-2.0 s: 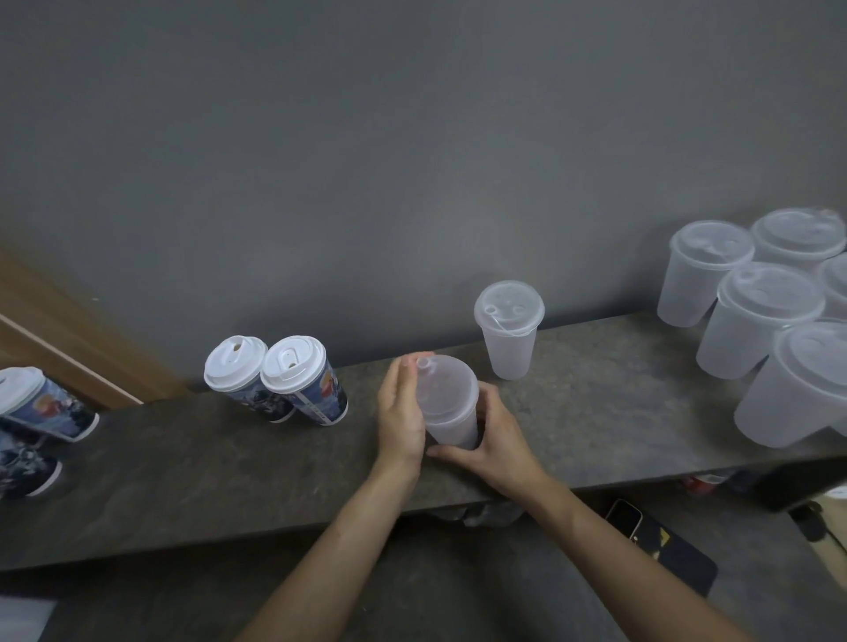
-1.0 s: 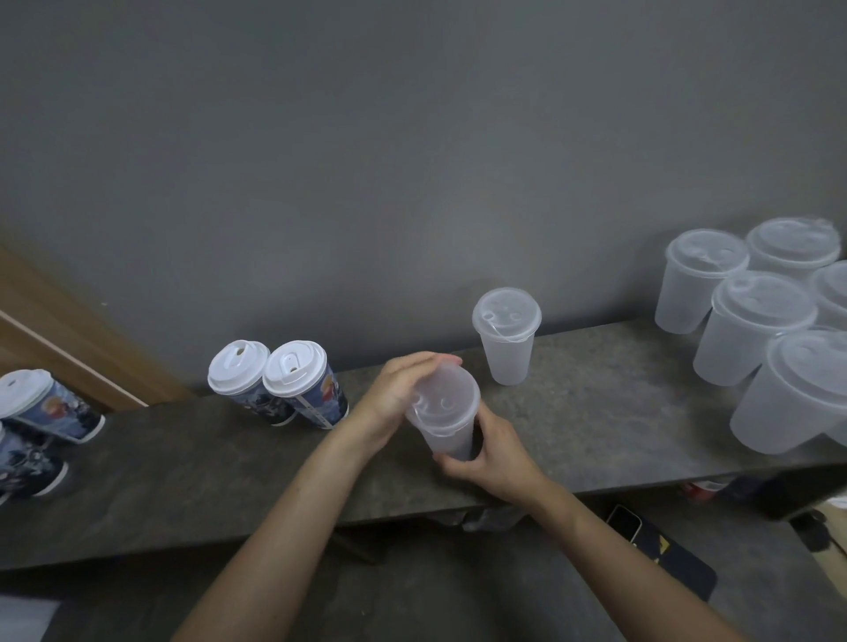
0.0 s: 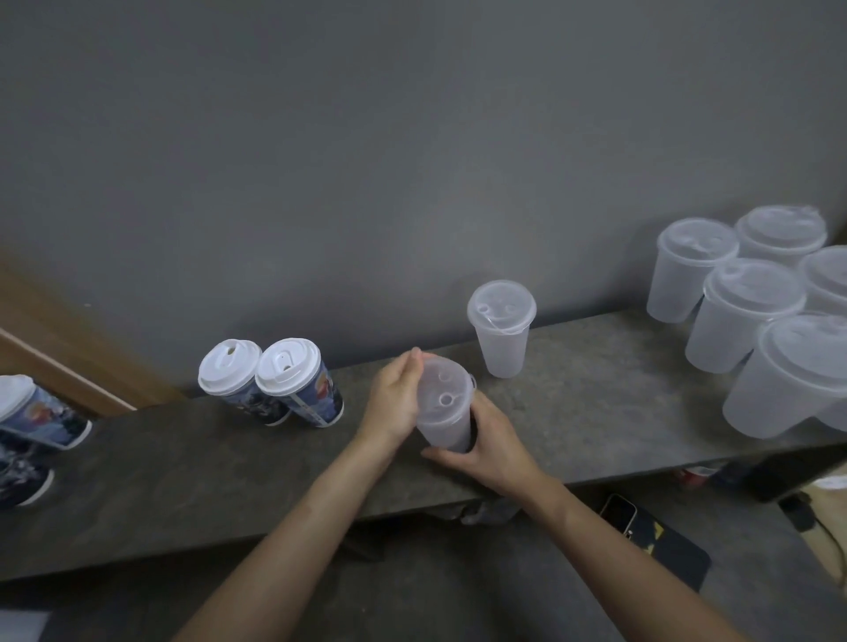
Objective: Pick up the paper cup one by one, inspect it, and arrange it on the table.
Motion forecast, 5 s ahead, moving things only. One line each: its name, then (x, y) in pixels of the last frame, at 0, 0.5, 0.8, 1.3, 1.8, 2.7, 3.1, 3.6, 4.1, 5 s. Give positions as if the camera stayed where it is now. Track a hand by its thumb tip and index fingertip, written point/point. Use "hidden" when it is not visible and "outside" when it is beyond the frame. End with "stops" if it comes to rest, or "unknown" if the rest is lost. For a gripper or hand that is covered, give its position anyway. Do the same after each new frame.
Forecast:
frosted plastic cup with lid: (445, 405) (436, 400) (409, 294) outside outside outside outside outside outside outside
left hand: (413, 351)/(441, 366) (409, 356)/(431, 361) (364, 192)/(397, 212) outside unknown
right hand: (425, 451)/(442, 397) (423, 448)/(439, 396) (407, 340)/(399, 318) outside unknown

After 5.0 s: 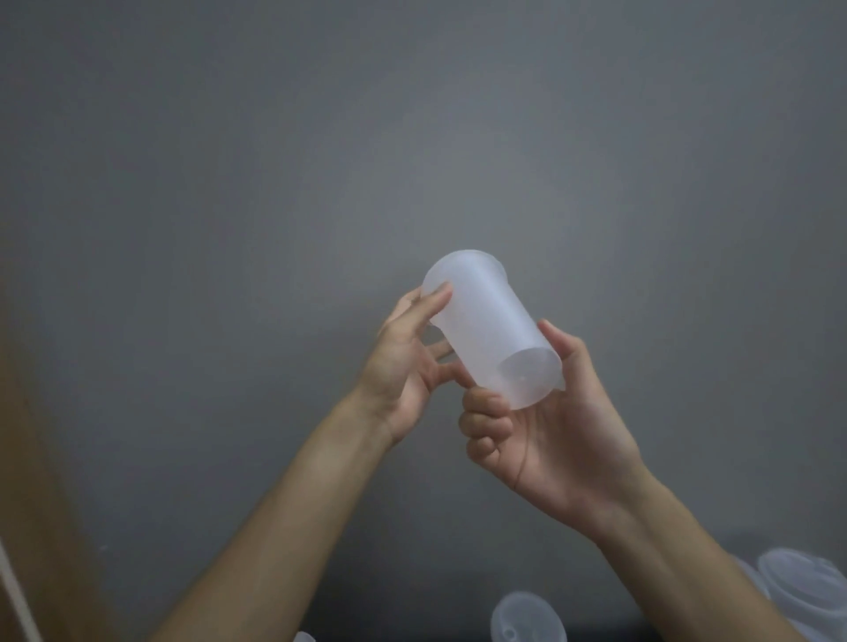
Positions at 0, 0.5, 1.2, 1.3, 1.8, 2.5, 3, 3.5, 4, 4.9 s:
frosted plastic cup with lid: (491, 328) (482, 336) (481, 353) (479, 356) (458, 355) (463, 352) (456, 368) (519, 491) (598, 580) (663, 629)
left hand: (451, 287)/(452, 289) (455, 282)/(459, 293) (456, 299)/(439, 302) (456, 300)/(440, 309) (441, 305)/(469, 346) (431, 308)/(444, 328) (423, 318)/(464, 356) (541, 487)/(502, 426) (626, 599)/(571, 514) outside/(651, 572)
right hand: (529, 320)/(453, 358) (521, 341)/(432, 377) (534, 353)/(456, 403) (525, 349)/(451, 402) (486, 346)/(408, 388) (498, 348)/(425, 376) (484, 356)/(417, 400) (476, 525)/(505, 459) (565, 627)/(603, 569) outside/(670, 627)

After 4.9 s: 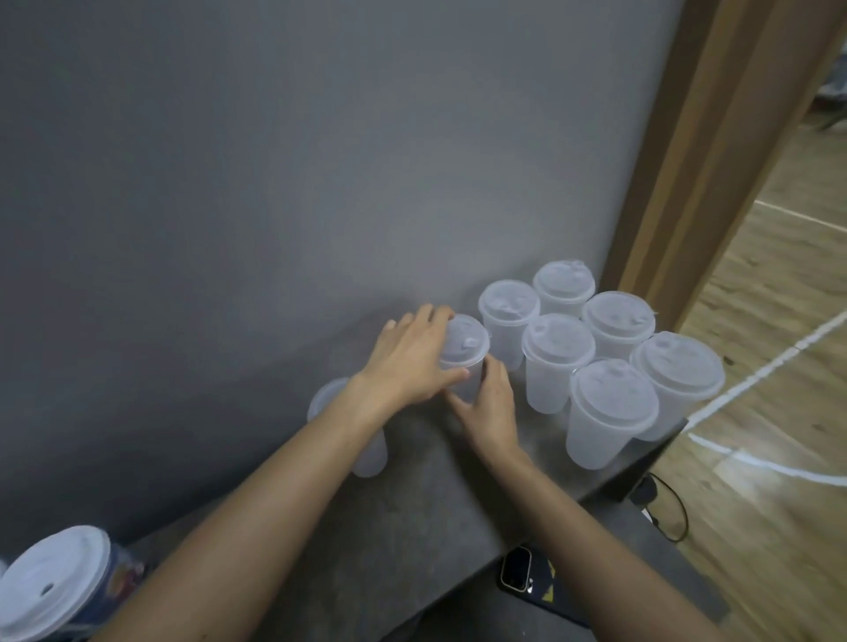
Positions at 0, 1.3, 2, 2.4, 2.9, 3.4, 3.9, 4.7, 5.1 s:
frosted plastic cup with lid: (353, 429) (245, 471) (150, 530) (108, 603) outside (261, 489) (276, 454) (220, 430) (207, 429)
left hand: (468, 370)/(450, 317) (213, 450)/(180, 409) (26, 515)/(172, 440) outside/(139, 488) outside/(158, 528) (171, 433)/(211, 410) (179, 363)/(265, 367) (144, 416)/(197, 362) (115, 396)/(172, 360)
right hand: (441, 386)/(470, 354) (221, 572)/(266, 476) (112, 636)/(156, 598) outside outside (234, 619)/(295, 516) (259, 558)/(265, 533) (214, 439)/(168, 511) (191, 450)/(144, 536)

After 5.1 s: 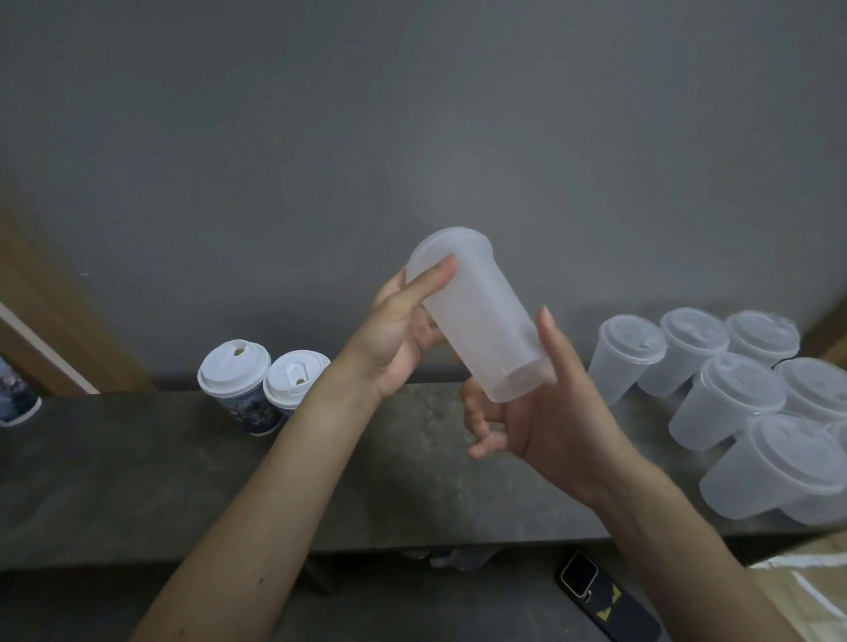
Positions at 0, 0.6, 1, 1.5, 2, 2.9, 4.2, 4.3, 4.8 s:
frosted plastic cup with lid: (479, 314) (473, 329) (503, 318) (493, 328) (516, 323) (503, 318) (486, 337) (505, 350) (604, 414)
left hand: (453, 264)/(463, 259) (479, 272)/(472, 254) (467, 273)/(476, 247) (476, 285)/(485, 253) (485, 284)/(484, 237) (448, 269)/(498, 301) (448, 268)/(486, 294) (478, 280)/(482, 286) (637, 426)/(617, 361)
right hand: (519, 313)/(445, 359) (488, 347)/(443, 378) (532, 326)/(450, 365) (524, 352)/(478, 372) (565, 327)/(476, 355) (548, 314)/(461, 330) (511, 329)/(488, 371) (501, 384)/(513, 371) (563, 450)/(595, 404)

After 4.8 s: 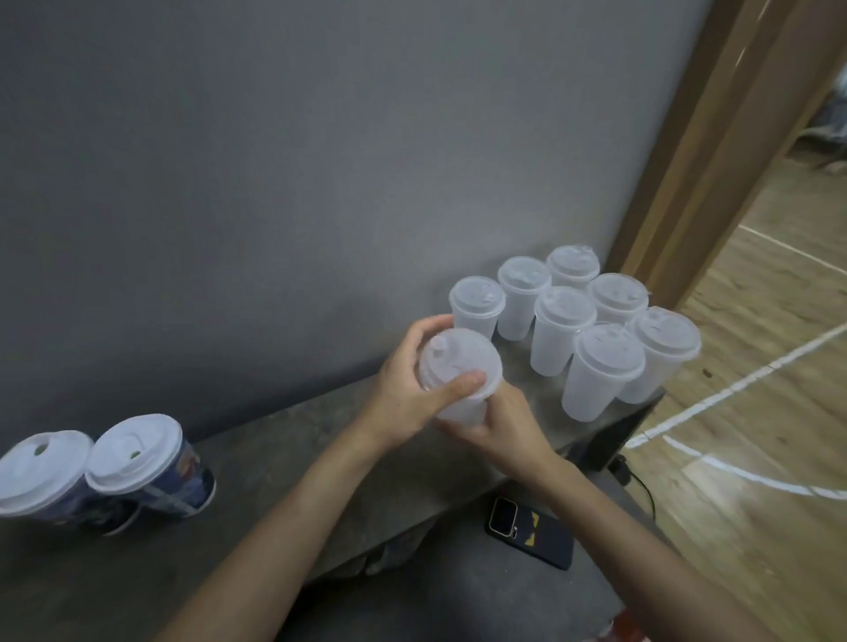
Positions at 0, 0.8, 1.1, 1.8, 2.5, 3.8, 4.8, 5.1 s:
frosted plastic cup with lid: (461, 375) (511, 355) stops
printed paper cup with white lid: (153, 471) (153, 471) (153, 471) (319, 443) (338, 444) stops
left hand: (478, 378)/(452, 325) (404, 402)/(411, 389) (274, 415)/(272, 401) (352, 467)/(318, 403) (286, 431)/(315, 407) (298, 423)/(327, 408) (311, 405)/(336, 406) (300, 410)/(328, 406)
right hand: (435, 421)/(454, 368) (480, 415)/(522, 380) (387, 474)/(408, 425) (297, 501)/(311, 424) (311, 492)/(339, 417) (309, 494)/(341, 422) (323, 492)/(344, 420) (311, 495)/(343, 421)

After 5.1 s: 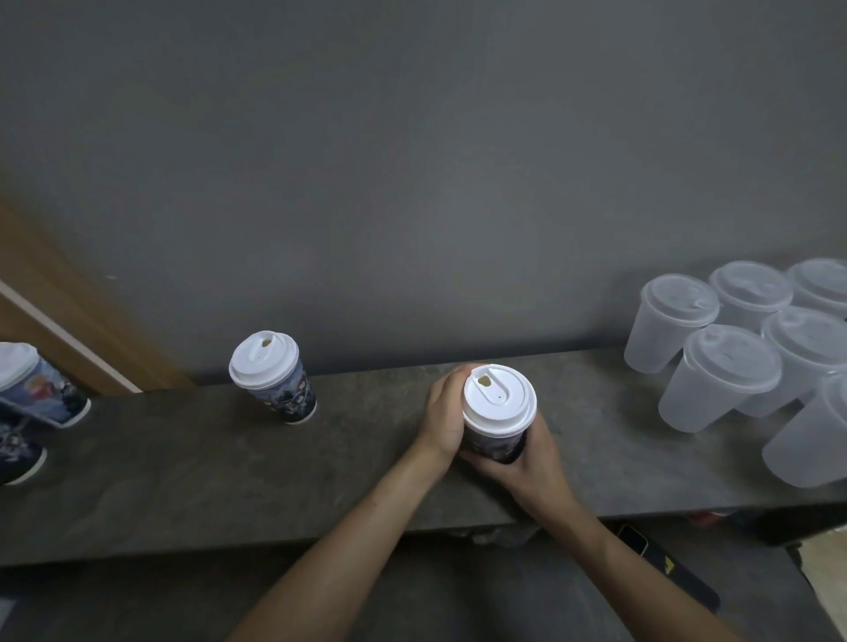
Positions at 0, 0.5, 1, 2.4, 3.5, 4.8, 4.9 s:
printed paper cup with white lid: (498, 413) (497, 413) (497, 410) (503, 407) (496, 406) (481, 345) (490, 346)
left hand: (465, 371)/(494, 374) (473, 361)/(503, 371) (467, 362)/(492, 369) (479, 361)/(501, 374) (466, 364)/(485, 370) (450, 249)/(486, 288) (448, 261)/(490, 303)
right hand: (459, 453)/(498, 393) (467, 454)/(499, 395) (465, 451)/(500, 399) (468, 447)/(501, 397) (469, 449)/(503, 409) (500, 349)/(448, 378) (511, 324)/(455, 364)

